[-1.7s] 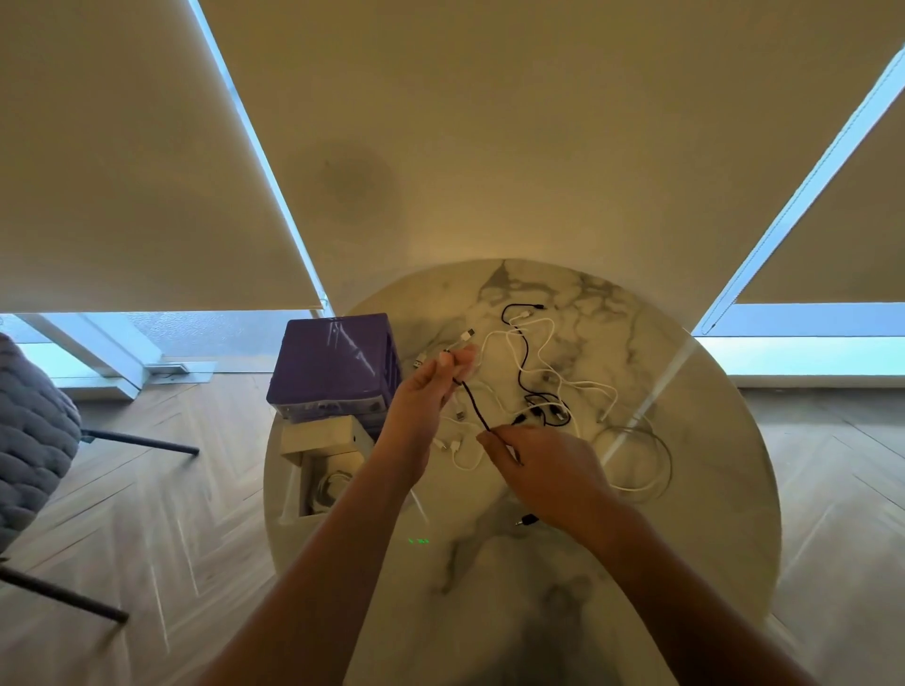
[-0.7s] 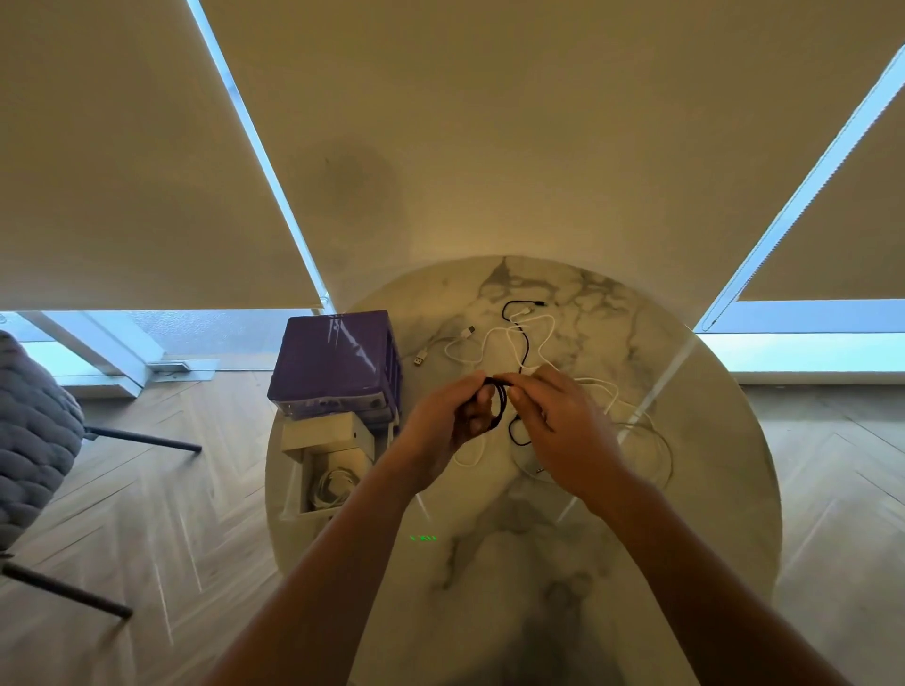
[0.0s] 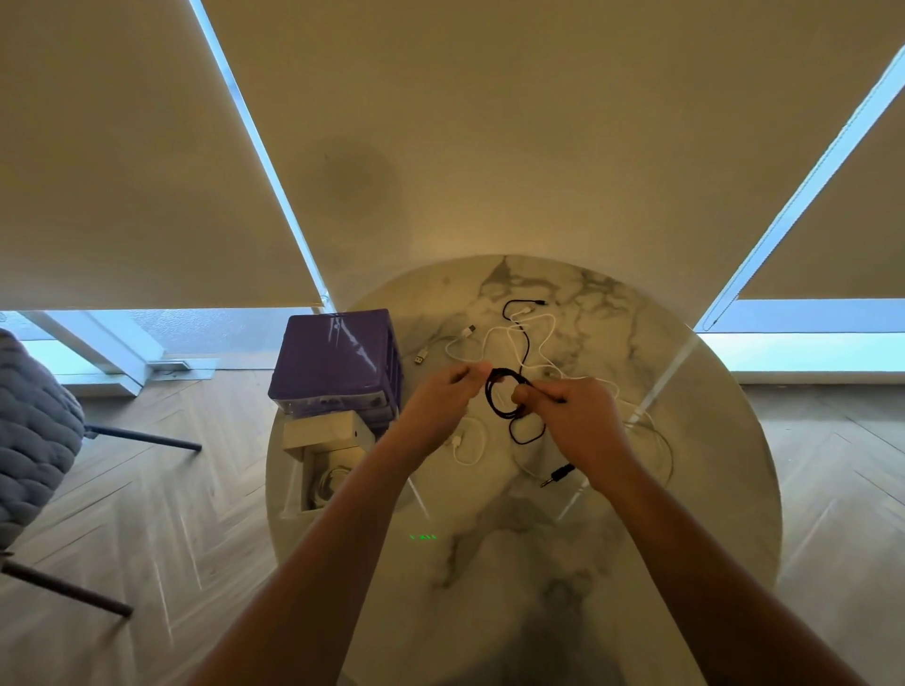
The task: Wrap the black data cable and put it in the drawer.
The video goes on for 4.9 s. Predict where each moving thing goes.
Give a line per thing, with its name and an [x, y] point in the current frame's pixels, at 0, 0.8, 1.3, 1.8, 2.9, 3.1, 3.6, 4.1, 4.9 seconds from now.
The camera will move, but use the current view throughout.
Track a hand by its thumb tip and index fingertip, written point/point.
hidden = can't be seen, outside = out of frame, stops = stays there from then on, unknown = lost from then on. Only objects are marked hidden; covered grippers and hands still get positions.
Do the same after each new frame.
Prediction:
black data cable: [506, 393] [501, 392] [505, 399] [486, 368] [517, 392] [524, 395] [519, 378] [487, 355] [500, 371]
left hand: [486, 357]/[502, 376] [494, 390]/[499, 376] [498, 378]/[506, 386] [465, 349]/[477, 356] [509, 372]/[520, 375] [513, 374]/[525, 381] [503, 362]/[510, 363] [474, 330]/[478, 326] [489, 352]/[501, 355]
right hand: [515, 386]/[511, 396] [509, 387]/[501, 398] [511, 388]/[508, 403] [521, 395]/[503, 392] [536, 369]/[521, 368] [535, 370]/[519, 373] [513, 385]/[503, 369] [501, 461]/[489, 440] [509, 395]/[495, 388]

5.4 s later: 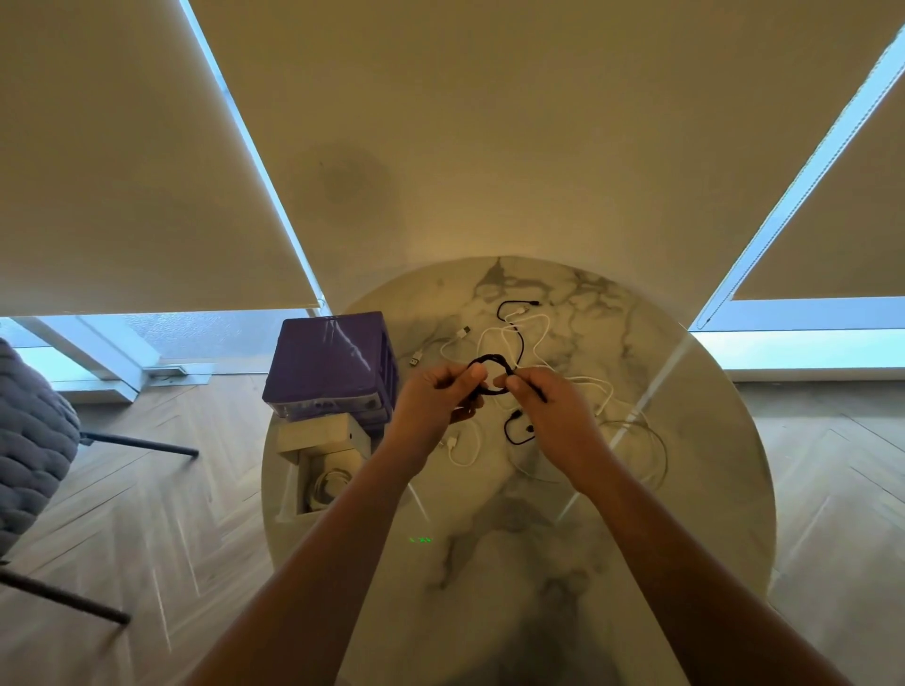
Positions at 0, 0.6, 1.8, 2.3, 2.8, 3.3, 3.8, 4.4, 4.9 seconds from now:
black data cable: [492, 375] [478, 402] [504, 405] [498, 406] [487, 392] [490, 381] [484, 398] [491, 400] [494, 392]
left hand: [480, 367]/[488, 379] [484, 373]/[482, 373] [497, 382]/[499, 376] [493, 375]/[495, 377] [473, 363]/[484, 386] [468, 368]/[486, 355] [496, 363]/[488, 390] [493, 382]/[503, 377] [486, 379]/[494, 364]
right hand: [512, 376]/[496, 378] [508, 393]/[493, 383] [530, 379]/[512, 372] [498, 407]/[502, 378] [498, 456]/[503, 403] [500, 421]/[495, 406] [526, 394]/[507, 383] [532, 393]/[517, 384] [518, 382]/[509, 371]

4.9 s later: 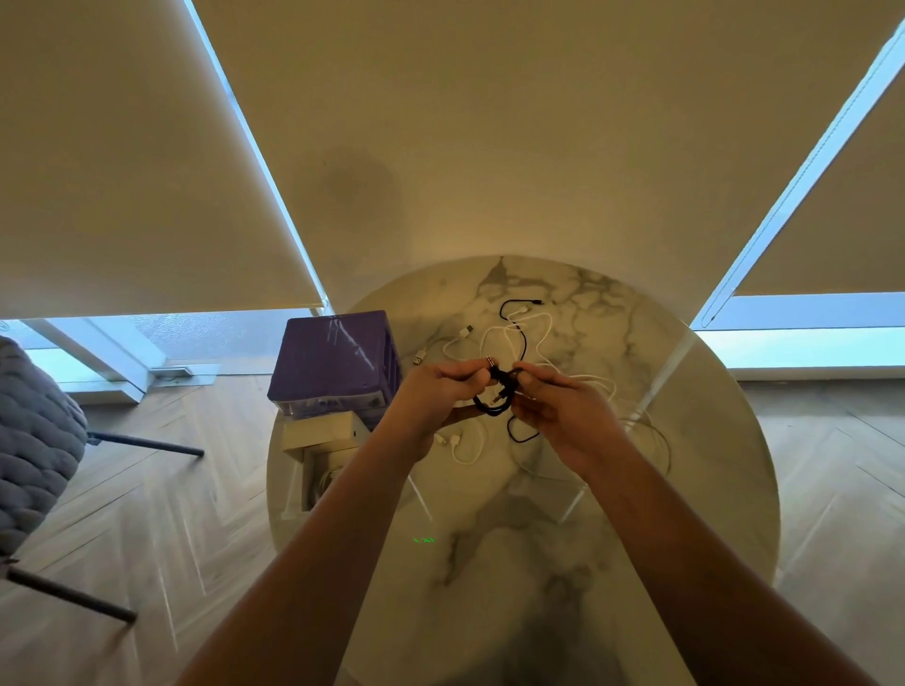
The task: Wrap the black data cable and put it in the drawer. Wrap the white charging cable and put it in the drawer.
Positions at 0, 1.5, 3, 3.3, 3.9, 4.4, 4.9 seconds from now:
black data cable: [495, 389] [492, 392] [341, 474] [324, 481] stops
left hand: [488, 376]/[495, 361] [488, 366]/[492, 369] [302, 481]/[301, 474] [305, 495]/[296, 477] [310, 495]/[296, 476] [408, 473]/[410, 469] [430, 483]/[451, 463]
right hand: [519, 379]/[510, 368] [495, 413]/[492, 403] [352, 468]/[364, 465] [334, 465]/[348, 463] [347, 473]/[354, 472] [481, 468]/[471, 451] [479, 496]/[480, 490]

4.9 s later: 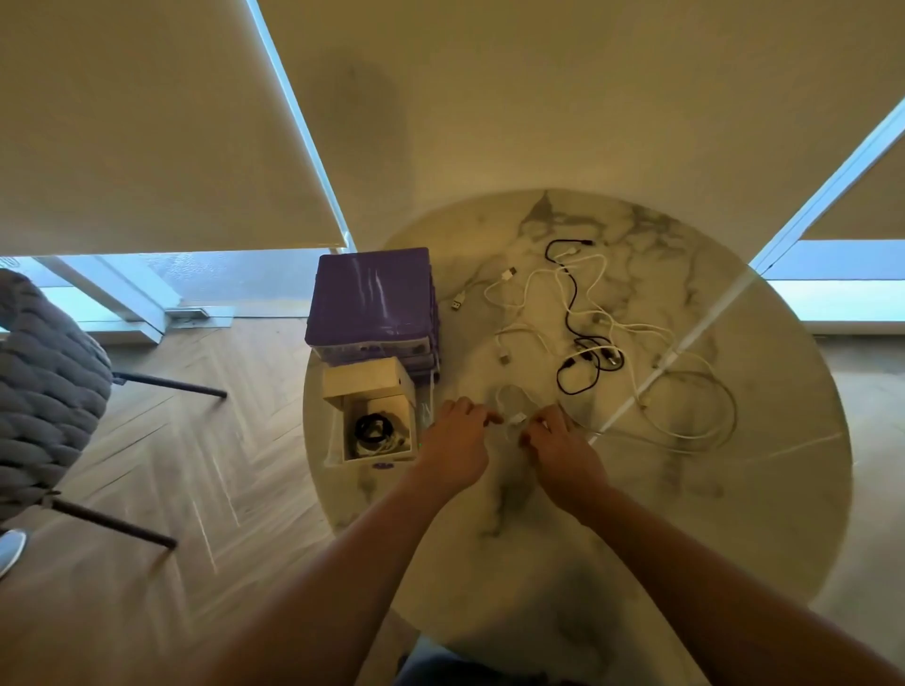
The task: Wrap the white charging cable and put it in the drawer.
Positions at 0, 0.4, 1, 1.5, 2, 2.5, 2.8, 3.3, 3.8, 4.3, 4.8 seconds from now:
white charging cable: [516, 403] [524, 362] [530, 356] [541, 355] [545, 348] [543, 350] [542, 354] [538, 352] [541, 348] [541, 352] [536, 337]
left hand: [478, 434]/[500, 414] [515, 377]/[526, 390] [510, 332]/[538, 326] [523, 360]/[545, 357] [535, 343]/[555, 368] [535, 322]/[561, 350] [535, 323]/[560, 350] [536, 334]/[546, 351] [542, 336]/[550, 333] [542, 335]/[548, 340] [524, 323]/[533, 325]
right hand: [528, 448]/[528, 441] [540, 363]/[535, 360] [547, 382]/[532, 383] [539, 372]/[516, 378] [576, 333]/[562, 341] [559, 348]/[547, 333] [561, 340]/[557, 332] [559, 349]/[553, 360] [560, 344]/[555, 350] [560, 345]/[554, 353] [565, 369]/[553, 356]

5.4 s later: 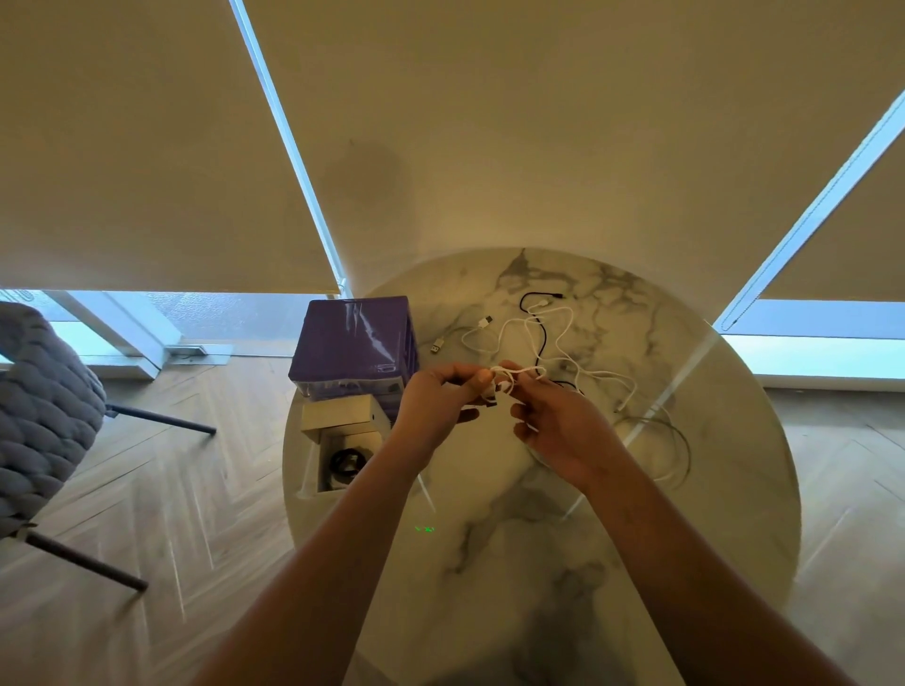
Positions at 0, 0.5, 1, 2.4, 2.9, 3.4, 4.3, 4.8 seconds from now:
white charging cable: [505, 379] [491, 380] [486, 384] [494, 392] [495, 391] [498, 396] [503, 380] [494, 379]
left hand: [487, 372]/[492, 373] [483, 360]/[490, 364] [475, 357]/[484, 358] [500, 373]/[500, 372] [491, 374]/[497, 378] [489, 388]/[490, 385] [486, 368]/[493, 370] [476, 358]/[485, 360]
right hand: [518, 377]/[499, 368] [488, 432]/[486, 400] [493, 465]/[502, 446] [507, 388]/[506, 384] [519, 393]/[518, 391] [520, 389]/[523, 385] [500, 391]/[511, 374] [482, 412]/[485, 431]

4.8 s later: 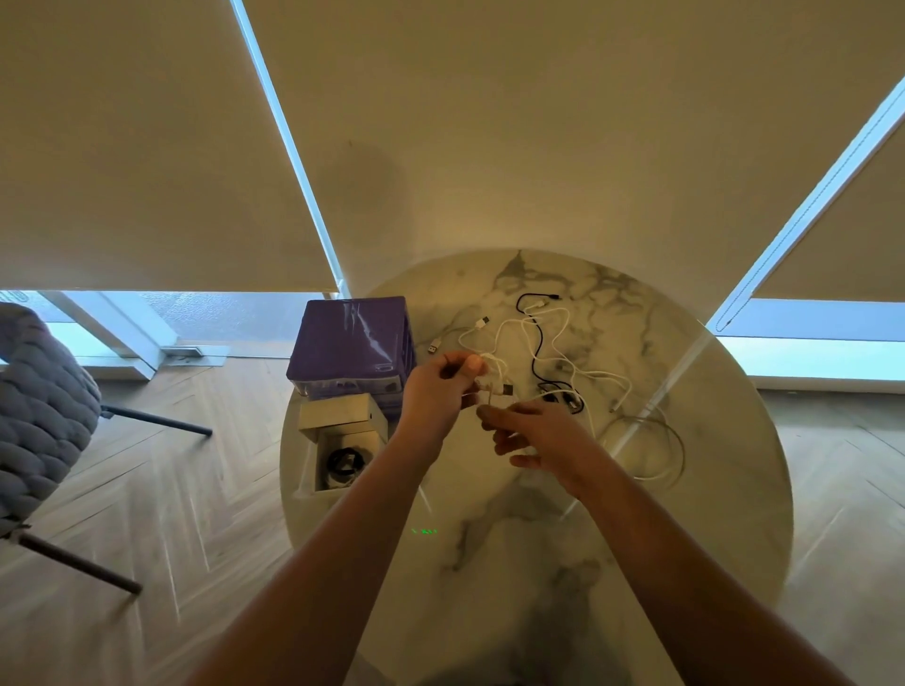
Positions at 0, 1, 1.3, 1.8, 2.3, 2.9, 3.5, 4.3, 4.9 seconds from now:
white charging cable: [491, 378] [490, 388] [486, 389] [492, 395] [489, 388] [493, 382] [488, 389] [489, 391] [459, 405]
left hand: [473, 356]/[482, 359] [489, 364]/[499, 377] [495, 368]/[500, 372] [498, 373]/[509, 380] [497, 365]/[499, 371] [502, 365]/[505, 359] [491, 365]/[494, 371] [483, 368]/[489, 368] [449, 394]/[450, 392]
right hand: [479, 410]/[482, 429] [506, 389]/[499, 382] [510, 385]/[509, 377] [508, 387]/[505, 382] [492, 396]/[490, 391] [498, 388]/[494, 388] [492, 402]/[491, 397] [502, 385]/[499, 383] [470, 393]/[467, 389]

